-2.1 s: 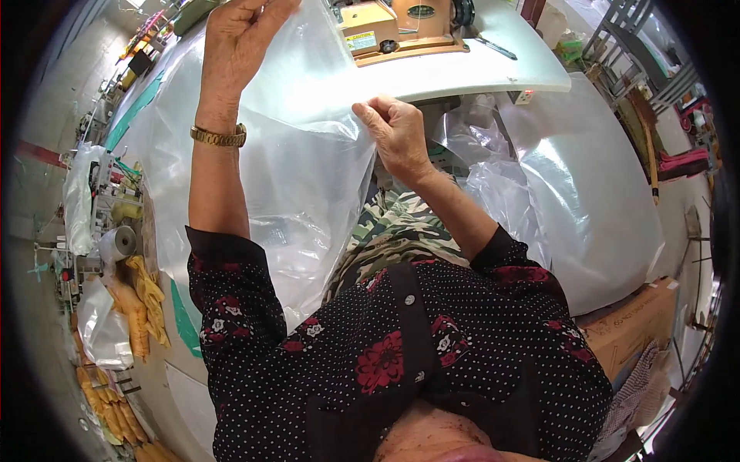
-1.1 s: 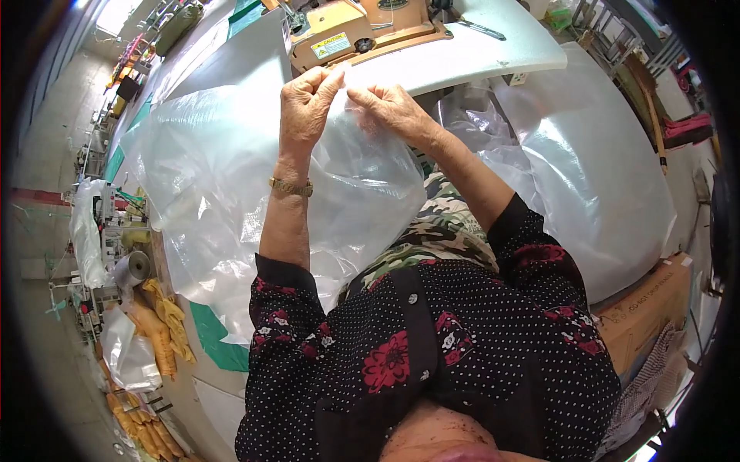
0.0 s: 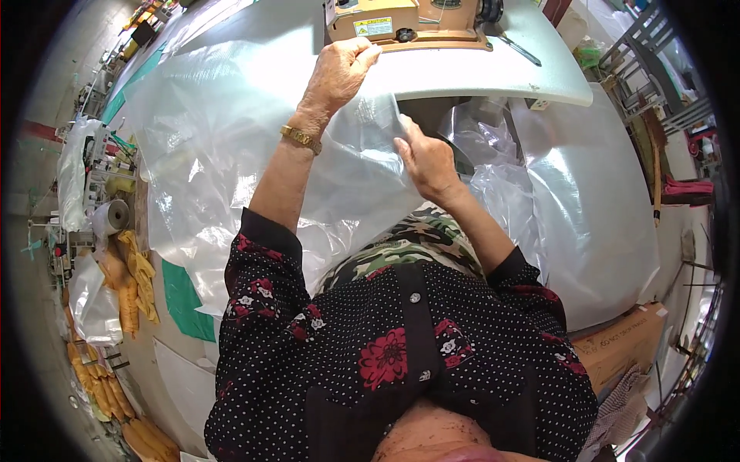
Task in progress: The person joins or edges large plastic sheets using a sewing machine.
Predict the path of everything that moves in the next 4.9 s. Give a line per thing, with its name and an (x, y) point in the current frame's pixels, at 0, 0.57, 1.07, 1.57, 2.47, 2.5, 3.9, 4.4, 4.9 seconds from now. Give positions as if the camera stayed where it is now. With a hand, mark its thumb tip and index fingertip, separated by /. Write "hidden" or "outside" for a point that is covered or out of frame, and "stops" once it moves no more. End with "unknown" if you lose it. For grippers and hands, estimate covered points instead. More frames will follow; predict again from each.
large translucent plastic sheet: (260, 167) (258, 156) (256, 145) (276, 108) (260, 124) (260, 125) (254, 123) (250, 134) (248, 152)
left hand: (379, 49)/(372, 61) (369, 34)/(365, 45) (360, 9)/(357, 25) outside (338, 7)/(328, 7) (335, 8)/(326, 6) (333, 3)/outside (333, 0)/outside (342, 208)/(314, 171)
right hand: (399, 142)/(405, 118) (375, 51)/(369, 67) (370, 50)/(373, 21) (381, 1)/outside (352, 25)/(349, 17) (351, 24)/(349, 16) (354, 21)/(347, 13) (355, 19)/(349, 10) (377, 49)/(384, 24)

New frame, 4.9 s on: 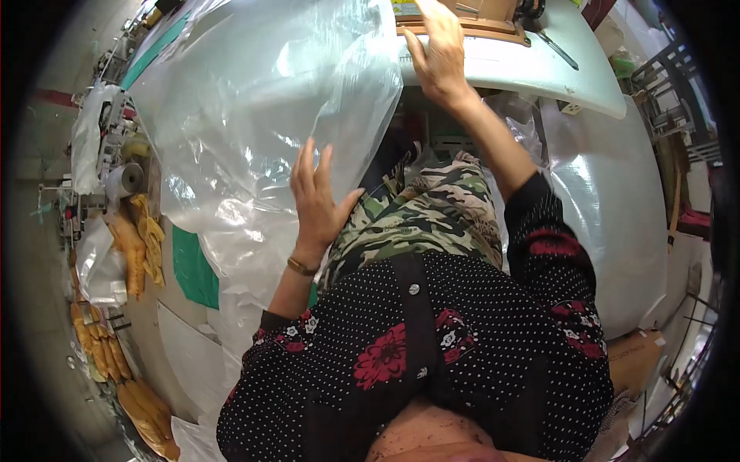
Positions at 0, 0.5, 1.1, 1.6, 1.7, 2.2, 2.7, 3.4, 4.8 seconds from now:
large translucent plastic sheet: (264, 127) (252, 147) (240, 155) (255, 176) (259, 181) (255, 185) (250, 169) (244, 159) (268, 139)
left hand: (358, 190)/(331, 151) (334, 210)/(325, 201) (259, 224)/(259, 221) (361, 246)/(360, 237) (361, 239)/(361, 229) (344, 186)/(309, 164) (298, 171)/(295, 170) (223, 166)/(227, 165) (315, 105)/(295, 89)
right hand: (407, 30)/(416, 5) (352, 162)/(351, 163) (335, 146)/(335, 139) (358, 193)/(358, 196) (366, 195)/(363, 204) (404, 223)/(406, 229) (335, 218)/(339, 230) (299, 226)/(318, 211) (402, 238)/(407, 237)

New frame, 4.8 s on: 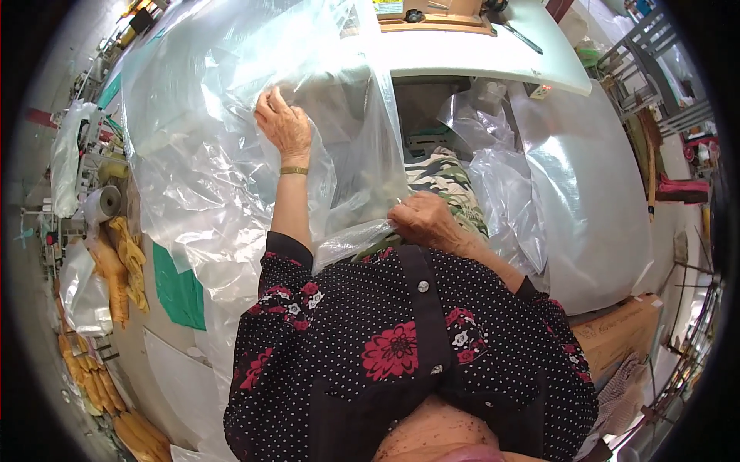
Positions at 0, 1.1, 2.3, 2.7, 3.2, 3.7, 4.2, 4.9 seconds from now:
large translucent plastic sheet: (254, 133) (256, 128) (241, 160) (246, 140) (250, 114) (230, 129) (240, 175) (241, 184)
left hand: (297, 103)/(279, 87) (285, 102)/(284, 95) (330, 154)/(333, 155) (316, 148)/(326, 156) (224, 124)/(224, 122) (319, 172)/(319, 169) (328, 164)/(329, 161) (325, 150)/(320, 141)
right hand: (392, 222)/(397, 219) (386, 221)/(395, 220) (323, 249)/(336, 238) (314, 245)/(327, 236) (268, 106)/(288, 85) (285, 148)/(277, 141) (339, 108)/(334, 102) (342, 121)/(335, 115)

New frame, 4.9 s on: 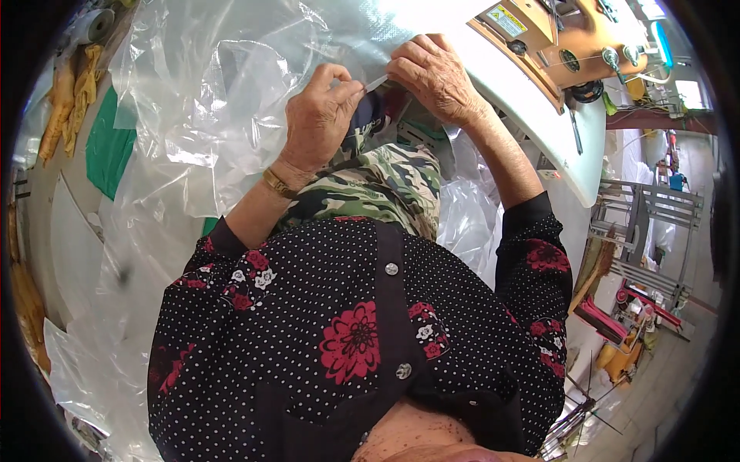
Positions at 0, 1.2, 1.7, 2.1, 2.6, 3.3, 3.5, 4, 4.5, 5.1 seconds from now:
large translucent plastic sheet: (249, 69) (293, 9) (324, 5) outside outside (289, 15) (271, 21) (277, 31) (247, 56) (232, 77)
left hand: (360, 93)/(362, 81) (356, 90)/(365, 78) (400, 129)/(416, 120) (414, 100)/(425, 92) (473, 29)/(467, 26) (359, 55)/(353, 27) (339, 74)/(336, 58) (297, 134)/(305, 129) (277, 110)/(287, 81) (319, 102)/(308, 100)
right hand: (392, 77)/(392, 68) (451, 27)/(470, 19) (465, 16)/(501, 11) (470, 12)/(499, 23) (489, 11)/(491, 32) (487, 31)/(474, 39) (400, 77)/(393, 78) (331, 118)/(345, 106) (370, 105)/(407, 97) (312, 181)/(311, 171)

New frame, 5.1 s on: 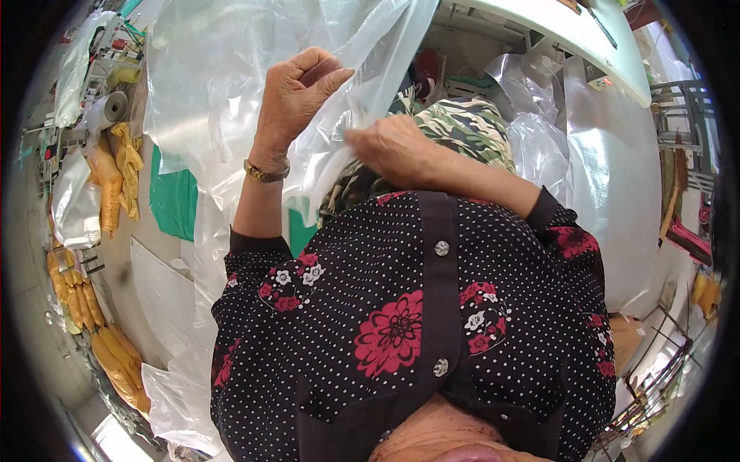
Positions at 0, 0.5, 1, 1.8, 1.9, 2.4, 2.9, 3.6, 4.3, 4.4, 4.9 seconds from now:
large translucent plastic sheet: (260, 81) (257, 102) (253, 103) (263, 86) (263, 82) (276, 20) (267, 93) (279, 126) (274, 123) (274, 110) (266, 44)
left hand: (348, 71)/(338, 74) (355, 114)/(355, 113) (348, 125)/(351, 119) (345, 119)/(342, 125) (339, 119)/(339, 124) (311, 123)/(318, 112) (359, 127)/(360, 127) (371, 146)/(361, 134) (353, 129)/(350, 107) (365, 128)/(361, 104) (352, 122)/(358, 101)
right hand: (374, 148)/(370, 141) (354, 184)/(345, 169) (349, 180)/(341, 169) (336, 181)/(330, 173) (340, 182)/(336, 173) (248, 52)/(239, 16) (397, 90)/(394, 83) (387, 117)/(380, 117) (371, 95)/(365, 92) (365, 95)/(365, 92) (372, 87)/(388, 67)

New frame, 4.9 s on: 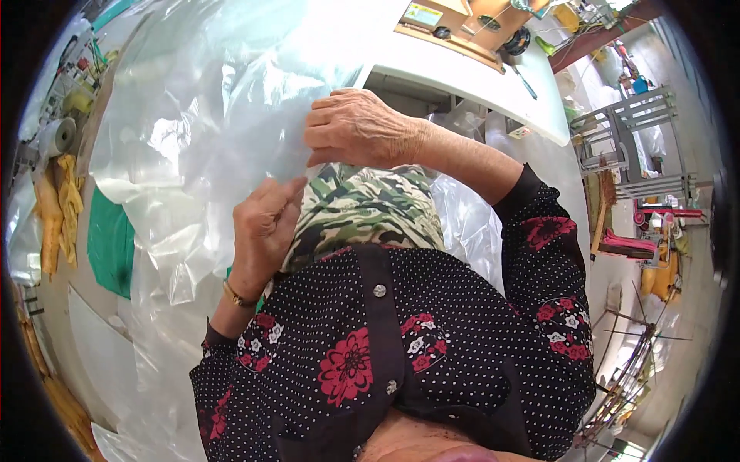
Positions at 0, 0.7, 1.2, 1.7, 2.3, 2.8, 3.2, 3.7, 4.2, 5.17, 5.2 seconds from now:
large translucent plastic sheet: (220, 115) (222, 87) (236, 77) (265, 61) (283, 46) (281, 19) (276, 20) (270, 23) (278, 16) (272, 30) (268, 32)
left hand: (292, 198)/(298, 178) (271, 196)/(274, 180) (276, 202)/(283, 185) (334, 218)/(346, 198) (360, 129)/(373, 120) (388, 51)/(393, 49) (406, 4)/(404, 0) (391, 33)/(391, 31) outside outside outside
right hand: (311, 166)/(327, 146) (353, 77)/(368, 63) (370, 42)/(381, 27) (388, 21)/(384, 34) (393, 13)/(384, 24) (399, 12)/(385, 20) (405, 10)/(396, 3) (406, 14)/outside stops

